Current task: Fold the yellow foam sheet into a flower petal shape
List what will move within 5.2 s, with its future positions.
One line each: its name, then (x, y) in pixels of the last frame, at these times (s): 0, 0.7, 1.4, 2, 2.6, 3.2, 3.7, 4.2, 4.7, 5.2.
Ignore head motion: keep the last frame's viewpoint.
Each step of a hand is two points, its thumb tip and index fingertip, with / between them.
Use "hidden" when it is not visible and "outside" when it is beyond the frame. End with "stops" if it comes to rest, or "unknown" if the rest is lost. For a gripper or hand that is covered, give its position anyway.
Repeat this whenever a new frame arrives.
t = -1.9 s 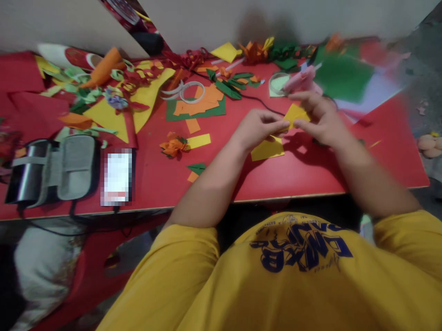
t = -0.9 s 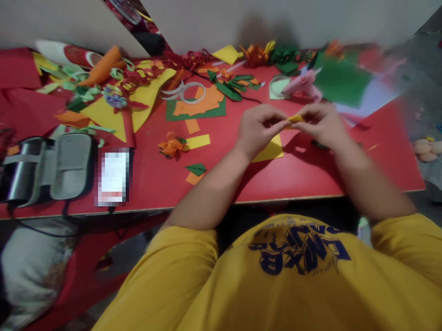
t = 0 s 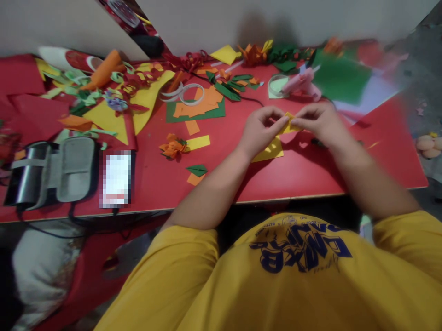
small yellow foam sheet: (288, 124) (289, 118) (290, 122) (289, 123) (290, 118) (293, 110) (289, 110) (285, 112) (286, 112) (288, 115)
left hand: (294, 117)/(285, 123) (288, 118)/(282, 120) (290, 116)/(280, 121) (292, 123)/(283, 125) (290, 122)/(281, 123) (285, 118)/(279, 109) (279, 112)/(275, 107) (276, 113)/(272, 109) (280, 112)/(276, 107) (286, 122)/(284, 111)
right hand: (280, 124)/(293, 122) (287, 119)/(295, 118) (285, 111)/(295, 121) (282, 125)/(295, 124) (285, 120)/(297, 118) (292, 107)/(303, 114) (288, 109)/(298, 115) (285, 114)/(295, 118) (285, 112)/(295, 119) (284, 116)/(294, 119)

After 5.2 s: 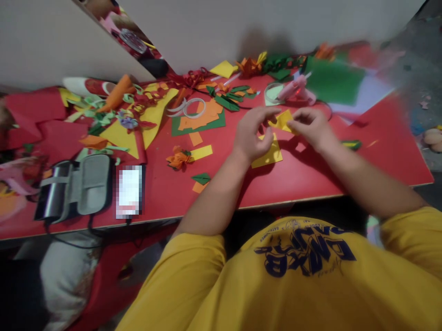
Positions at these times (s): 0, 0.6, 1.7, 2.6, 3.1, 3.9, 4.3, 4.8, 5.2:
small yellow foam sheet: (284, 120) (284, 126) (288, 130) (281, 119) (282, 116) (284, 116) (283, 116) (281, 124) (285, 120)
left hand: (282, 127)/(280, 117) (282, 121)/(274, 125) (285, 137)/(279, 131) (279, 129)/(272, 125) (279, 125)/(273, 121) (283, 123)/(271, 124) (275, 121)/(270, 124) (285, 128)/(279, 116) (280, 122)/(277, 120)
right hand: (280, 122)/(290, 124) (276, 128)/(287, 127) (281, 129)/(290, 127) (283, 128)/(283, 118) (290, 120)/(288, 114) (290, 113)/(301, 112) (286, 114)/(294, 117) (282, 122)/(289, 123) (279, 127)/(289, 115)

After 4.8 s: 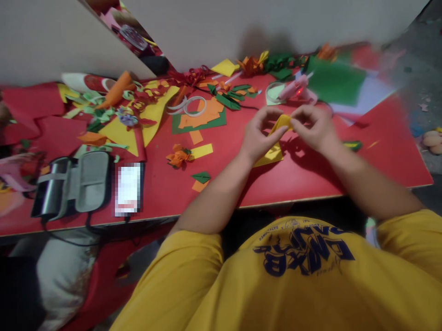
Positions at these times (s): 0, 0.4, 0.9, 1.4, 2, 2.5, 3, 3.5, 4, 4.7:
small yellow foam sheet: (282, 123) (286, 119) (285, 118) (285, 121) (285, 114) (284, 123) stops
left hand: (287, 128)/(280, 116) (281, 122)/(278, 120) (280, 119)/(275, 119) (282, 122)/(277, 121) (276, 118)/(274, 117) (280, 120)/(278, 118) (284, 121)/(277, 124) (281, 118)/(275, 120) (267, 107)/(276, 119) (281, 121)/(277, 117)
right hand: (283, 122)/(290, 123) (280, 127)/(290, 115) (283, 118)/(292, 110) (285, 122)/(291, 124) (286, 119)/(295, 114) (281, 121)/(293, 122) (283, 122)/(297, 118) (285, 119)/(298, 117) (288, 121)/(298, 118) (279, 123)/(291, 118)

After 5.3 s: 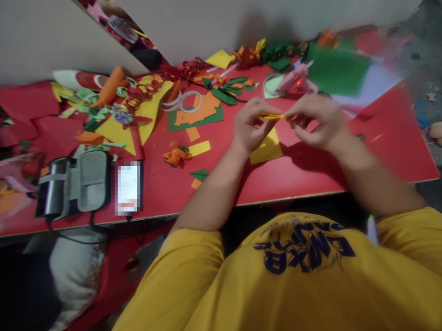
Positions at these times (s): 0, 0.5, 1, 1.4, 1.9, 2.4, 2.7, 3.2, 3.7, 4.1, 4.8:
small yellow foam sheet: (276, 117) (276, 123) (275, 128) (278, 130) (281, 129) (280, 129) (277, 131) (281, 126) (285, 119) (287, 116) (289, 118)
left hand: (277, 122)/(278, 114) (281, 129)/(284, 117) (282, 130)/(287, 124) (283, 133)/(289, 125) (285, 131)/(288, 125) (287, 131)/(291, 125) (288, 131)/(292, 127) (286, 129)/(291, 122) (281, 124)/(284, 114) (275, 120)/(275, 107) (274, 114)/(271, 111)
right hand: (289, 125)/(281, 120) (287, 122)/(283, 124) (280, 132)/(282, 128) (284, 130)/(284, 130) (282, 131)/(280, 125) (283, 129)/(279, 130) (283, 130)/(280, 132) (280, 129)/(280, 123) (287, 121)/(286, 122) (284, 119)/(291, 120) (285, 120)/(294, 117)

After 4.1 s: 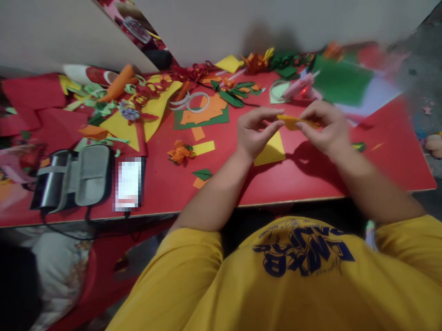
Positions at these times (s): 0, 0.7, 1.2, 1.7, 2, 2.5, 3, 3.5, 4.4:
small yellow foam sheet: (293, 121) (294, 123) (293, 122) (292, 121) (295, 120) (287, 119) (288, 117) (289, 126) (283, 126)
left hand: (282, 125)/(282, 112) (280, 119)/(278, 116) (284, 122)/(280, 120) (284, 113)/(281, 118) (282, 124)/(282, 117) (287, 128)/(288, 105) (281, 116)/(281, 102) (293, 124)/(289, 120) (290, 115)/(285, 118)
right hand: (290, 124)/(296, 125) (290, 125)/(299, 123) (288, 125)/(298, 123) (289, 120)/(297, 122) (289, 122)/(297, 122) (291, 135)/(290, 128) (290, 121)/(297, 112) (294, 120)/(296, 117) (288, 127)/(287, 122)

